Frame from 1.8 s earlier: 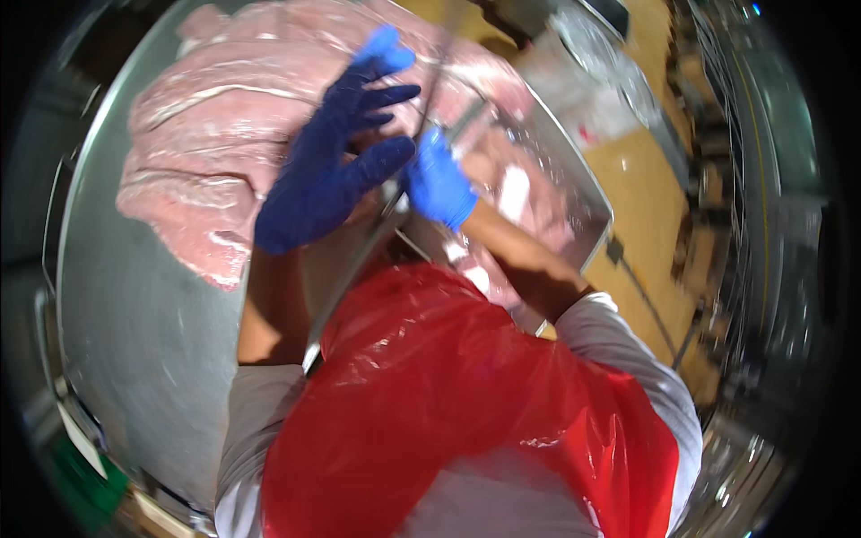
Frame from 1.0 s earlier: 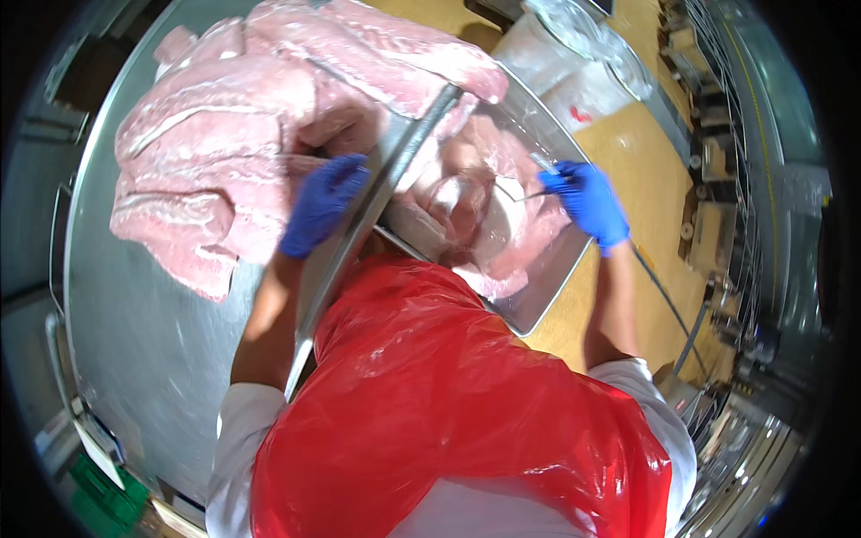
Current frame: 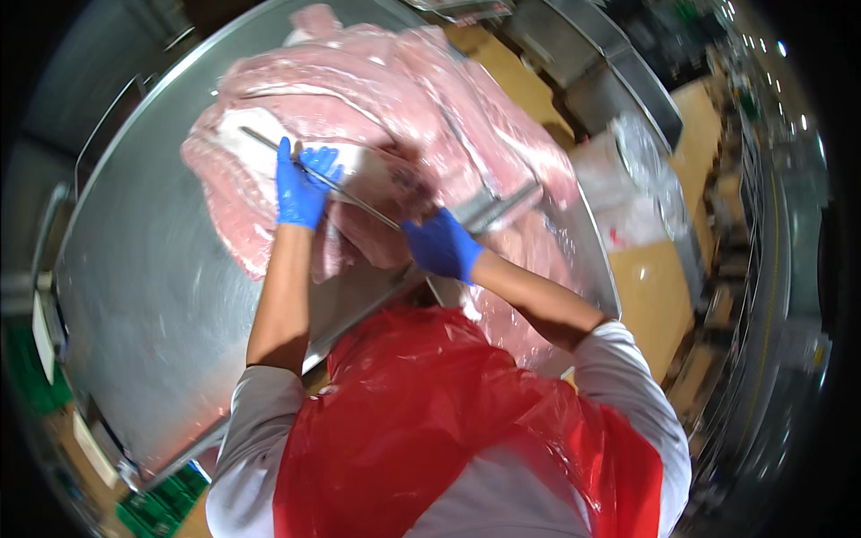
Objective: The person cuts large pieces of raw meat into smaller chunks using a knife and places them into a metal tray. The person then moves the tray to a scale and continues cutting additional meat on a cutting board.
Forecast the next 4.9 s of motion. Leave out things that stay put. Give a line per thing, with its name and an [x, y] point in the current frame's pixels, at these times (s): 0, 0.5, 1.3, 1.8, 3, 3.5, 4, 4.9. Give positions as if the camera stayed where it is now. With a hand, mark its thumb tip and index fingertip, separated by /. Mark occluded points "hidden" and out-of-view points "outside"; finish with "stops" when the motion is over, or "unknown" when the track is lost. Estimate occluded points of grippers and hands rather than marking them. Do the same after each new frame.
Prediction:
long metal meat hook: [330, 184] [681, 319] hidden hidden [569, 234] [639, 119] outside hidden
pork loin with white fat cap: [330, 164] [301, 165] stops
pink pork loin: hidden hidden [479, 226] [349, 102] [299, 103] stops
long pink pork loin: hidden hidden hidden hidden hidden [552, 220] [304, 58] [453, 74]
left hand: [294, 142]/[313, 141] [428, 173]/[434, 159] [489, 256]/[452, 191] [293, 79]/[274, 74] [401, 172]/[409, 166] [511, 254]/[504, 218] [349, 33]/[314, 47] [497, 141]/[509, 126]
right hand: [423, 231]/[410, 219] [601, 294]/[605, 295] unknown

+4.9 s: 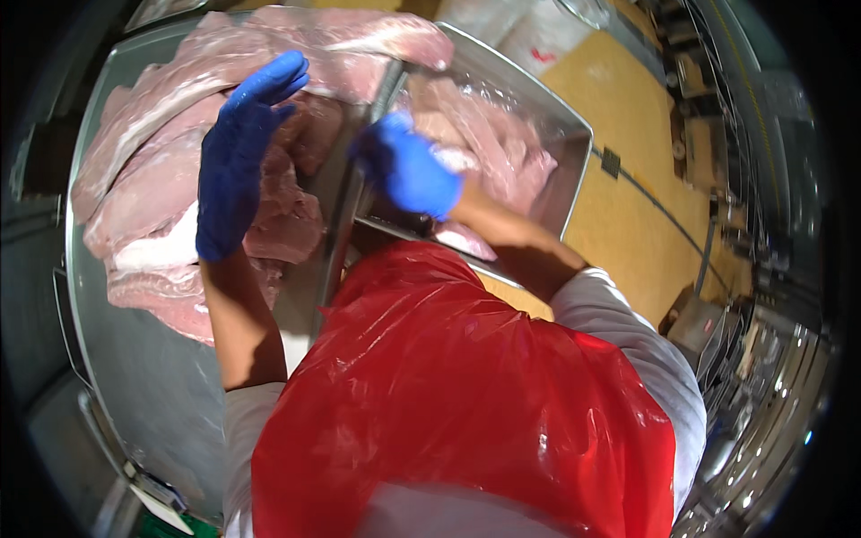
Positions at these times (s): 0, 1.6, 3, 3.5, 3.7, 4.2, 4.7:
long metal meat hook: hidden hidden [438, 178] [197, 122] [151, 213] [132, 280] [251, 280]
pork loin with white fat cap: hidden hidden [431, 180] [355, 143] [246, 51] [154, 318] [205, 301]
left hand: [258, 108]/[276, 71] [113, 166]/[102, 149] [257, 177]/[262, 154] [386, 202]/[342, 144] [285, 163]/[210, 139] [204, 280]/[166, 311] [187, 292]/[213, 269]

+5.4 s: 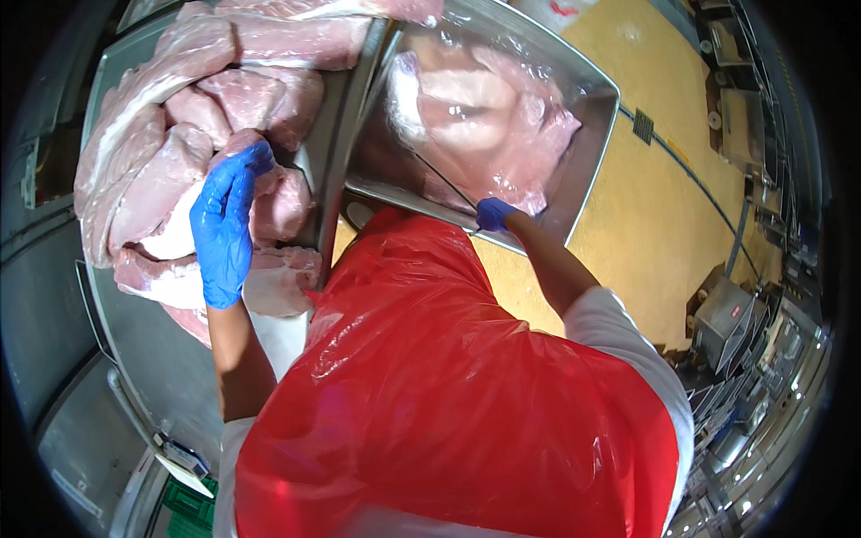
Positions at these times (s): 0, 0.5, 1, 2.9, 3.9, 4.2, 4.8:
long metal meat hook: [447, 182] [422, 52] hidden [42, 307] [626, 53] [524, 114] [352, 156]
pink pork loin: hidden hidden hidden [177, 252] [270, 242] stops
left hand: [236, 177]/[251, 157] [232, 240]/[239, 223] [227, 271]/[233, 254] [230, 242]/[209, 252] [280, 165]/[283, 142] [281, 169]/[286, 149] [416, 188]/[338, 110]
right hand: [474, 209]/[478, 210] outside unknown

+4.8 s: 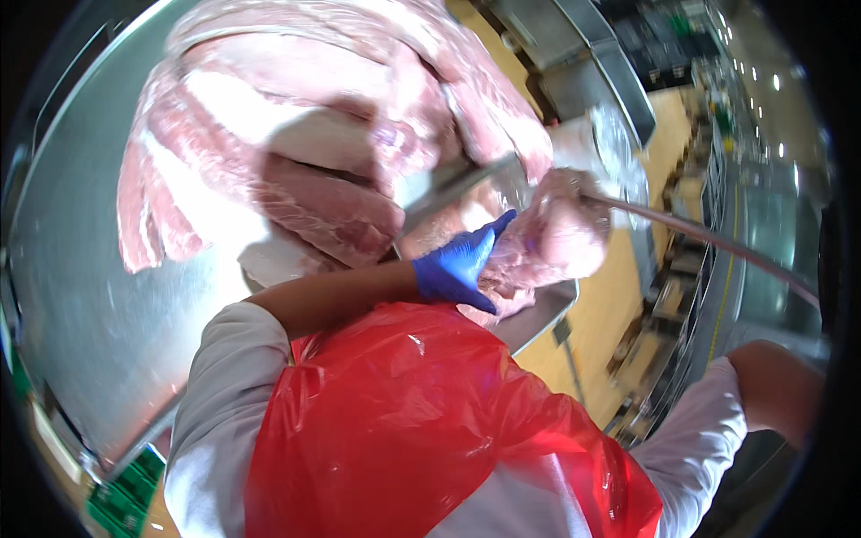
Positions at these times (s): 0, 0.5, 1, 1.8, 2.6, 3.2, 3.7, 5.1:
long metal meat hook: [452, 231] [208, 65] [345, 140] [533, 299] [471, 232] [271, 60] [642, 349] hidden
pink pork loin: [552, 235] [301, 163] [313, 171] stops
pork loin with white fat cap: hidden hidden hidden [507, 296] [602, 96] [321, 85] stops
left hand: [500, 296]/[501, 204] [258, 133]/[207, 139] [313, 101]/[340, 101] [466, 164]/[472, 155] [531, 228]/[515, 137] [297, 63]/[311, 59] [482, 167]/[483, 155] outside

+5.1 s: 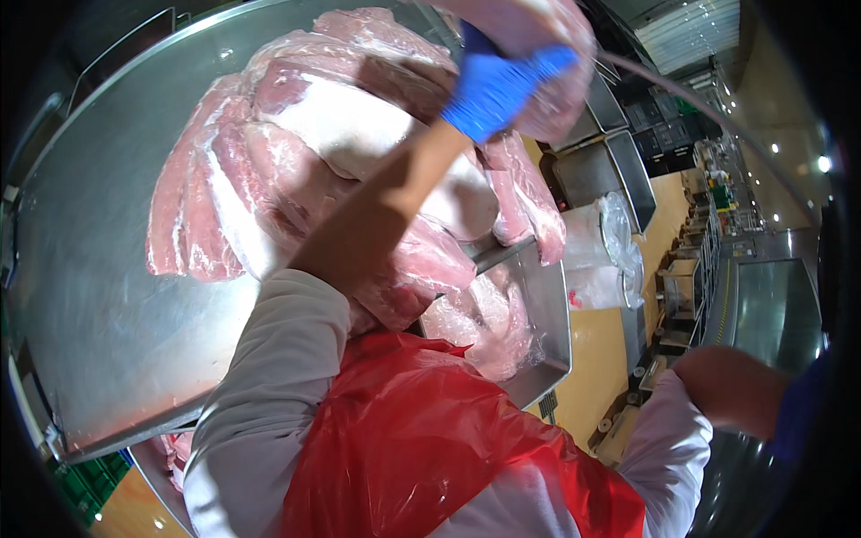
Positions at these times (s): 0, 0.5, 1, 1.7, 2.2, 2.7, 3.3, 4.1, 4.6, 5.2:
long metal meat hook: hidden [391, 76] [468, 214] [512, 310] [672, 271] outside [298, 51] [639, 411] [508, 335] [638, 310]
long pink pork loin: [531, 47] [402, 67] stops
pork loin with white fat cap: hidden hidden [511, 301] [511, 301] [516, 310] [365, 20] [274, 24] stops
left hand: [554, 47]/[515, 8] [359, 73]/[377, 89] [519, 192]/[522, 159] [469, 220]/[469, 208] [479, 367]/[486, 358] [344, 26]/[370, 30] [309, 26]/[305, 44] [426, 201]/[427, 193] [513, 226]/[502, 215] [473, 358]/[479, 352]

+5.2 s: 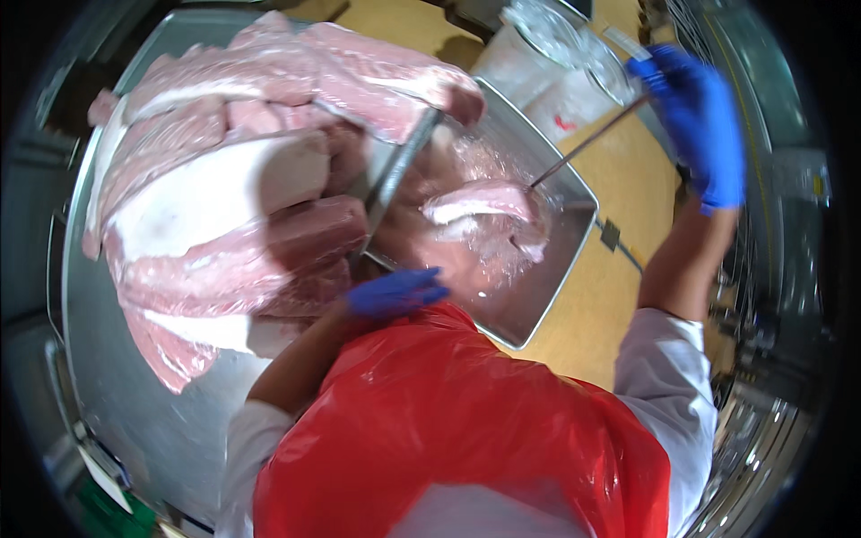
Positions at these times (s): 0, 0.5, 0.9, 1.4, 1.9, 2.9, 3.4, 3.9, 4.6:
long metal meat hook: [589, 140] [255, 160] [134, 207] [561, 135] [553, 228] [332, 235] [95, 265] [435, 145] [474, 219]
long pink pork loin: [491, 208] [127, 107] [90, 195] [90, 195] [90, 195] [90, 195] hidden hidden hidden
long pink pork loin: hidden hidden hidden hidden [518, 236] outside [97, 176] stops
left hand: [428, 293]/[438, 278] [105, 117]/[141, 77] [108, 192]/[121, 163] [196, 232]/[214, 183] [256, 173]/[267, 165] [410, 97]/[374, 69] [106, 221]/[106, 189] [90, 197]/[95, 144] [254, 176]/[265, 156]

